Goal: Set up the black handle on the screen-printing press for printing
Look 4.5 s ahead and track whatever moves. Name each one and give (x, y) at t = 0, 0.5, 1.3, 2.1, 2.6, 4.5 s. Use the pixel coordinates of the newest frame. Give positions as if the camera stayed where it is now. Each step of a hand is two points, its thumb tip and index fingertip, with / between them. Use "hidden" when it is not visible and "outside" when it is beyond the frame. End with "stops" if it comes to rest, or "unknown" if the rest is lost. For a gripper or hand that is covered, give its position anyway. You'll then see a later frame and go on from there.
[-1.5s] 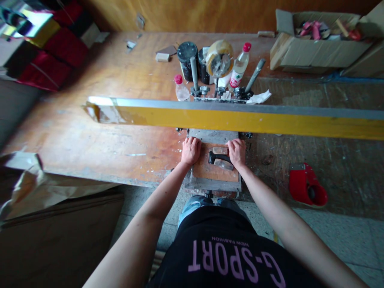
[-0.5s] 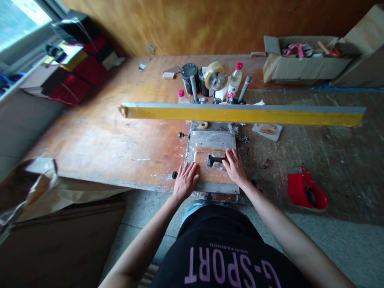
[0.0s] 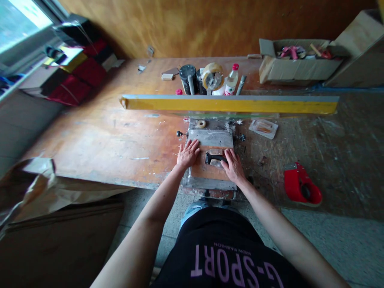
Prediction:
aluminium screen-printing frame with green mesh: (221, 107) (221, 107) (221, 107) (209, 157) (209, 153) (202, 136)
left hand: (200, 150)/(200, 142) (178, 147)/(180, 144) (160, 128)/(165, 120) (184, 161)/(181, 153) (186, 162)/(184, 157) (161, 125)/(173, 124)
right hand: (222, 162)/(224, 150) (228, 164)/(226, 157) (229, 162)/(225, 160) (243, 159)/(240, 156) (238, 161)/(239, 157) (218, 167)/(218, 162)

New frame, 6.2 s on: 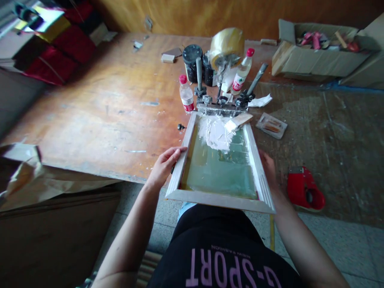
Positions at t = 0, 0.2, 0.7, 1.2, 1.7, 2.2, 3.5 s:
aluminium screen-printing frame with green mesh: (220, 158) (217, 155) (216, 153) (216, 153) (215, 153) (215, 153) (231, 140)
left hand: (180, 151)/(185, 149) (187, 157)/(184, 147) (188, 157)/(187, 152) (188, 157)/(188, 153) (189, 157)/(190, 154) (189, 157)/(190, 154) (168, 129)/(178, 123)

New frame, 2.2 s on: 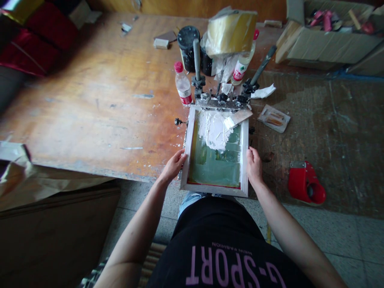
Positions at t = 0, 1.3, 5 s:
aluminium screen-printing frame with green mesh: (215, 150) (234, 137) hidden
left hand: (187, 155)/(188, 151) (162, 126)/(174, 119) unknown
right hand: (249, 150)/(246, 147) (239, 160)/(237, 155) (238, 167)/(238, 163)

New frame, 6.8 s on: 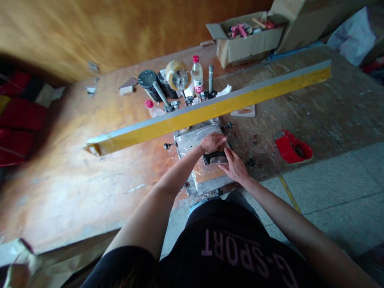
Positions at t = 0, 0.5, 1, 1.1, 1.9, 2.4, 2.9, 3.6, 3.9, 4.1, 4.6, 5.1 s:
aluminium screen-printing frame with green mesh: (201, 113) (201, 113) (201, 113) (201, 113) (201, 113) (201, 113) (201, 113) (204, 105) (211, 155) stops
left hand: (225, 140)/(226, 140) (205, 187)/(198, 175) (202, 170)/(194, 161) (201, 165)/(193, 156) (204, 170)/(194, 160) (201, 158)/(192, 149) (212, 189)/(202, 176) (126, 141)/(147, 126) (167, 169)/(177, 168) (187, 176)/(183, 168) stops
right hand: (219, 165)/(225, 148) (223, 169)/(225, 149) (225, 170)/(226, 149) (225, 170)/(225, 149) (224, 169)/(225, 149) (223, 168)/(225, 149) (224, 168)/(226, 149) (233, 148)/(229, 142) (248, 139)/(241, 137) (237, 143)/(234, 138) (234, 148)/(233, 141) (233, 148)/(233, 141)

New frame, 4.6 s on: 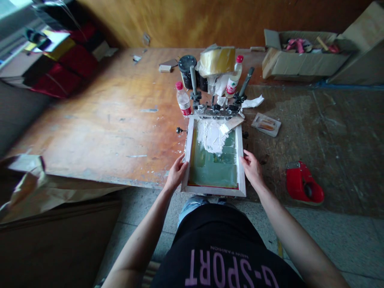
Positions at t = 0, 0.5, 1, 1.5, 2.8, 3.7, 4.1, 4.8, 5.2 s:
left hand: (188, 164)/(185, 155) (187, 162)/(187, 156) (190, 161)/(190, 158) (190, 161)/(190, 161) unknown
right hand: (240, 157)/(242, 150) (240, 157)/(242, 151) (243, 159)/(242, 155) (243, 159)/(241, 157) (244, 158)/(239, 159) (243, 158)/(240, 158) (243, 158)/(240, 157) (242, 160)/(242, 155) (242, 160)/(242, 155)

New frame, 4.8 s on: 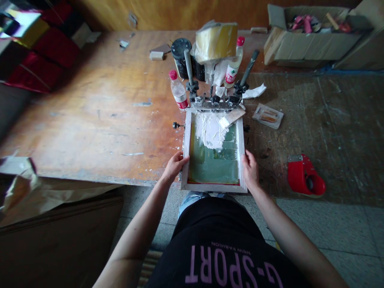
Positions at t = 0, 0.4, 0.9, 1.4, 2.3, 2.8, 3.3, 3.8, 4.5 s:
aluminium screen-printing frame with green mesh: (214, 149) (214, 149) (214, 148) (219, 150) (233, 88) stops
left hand: (190, 157)/(188, 157) (190, 157)/(188, 157) (190, 154)/(189, 152) (170, 135)/(178, 136) (196, 149)/(197, 139) (198, 151)/(198, 140) (199, 166)/(197, 154) (203, 175)/(197, 156) unknown
right hand: (244, 155)/(244, 150) (244, 155)/(243, 150) (243, 155)/(241, 151) (263, 155)/(250, 161) (228, 148)/(227, 140) (228, 149)/(228, 140) (228, 148)/(228, 140) (226, 153)/(229, 143) (221, 156)/(228, 143)

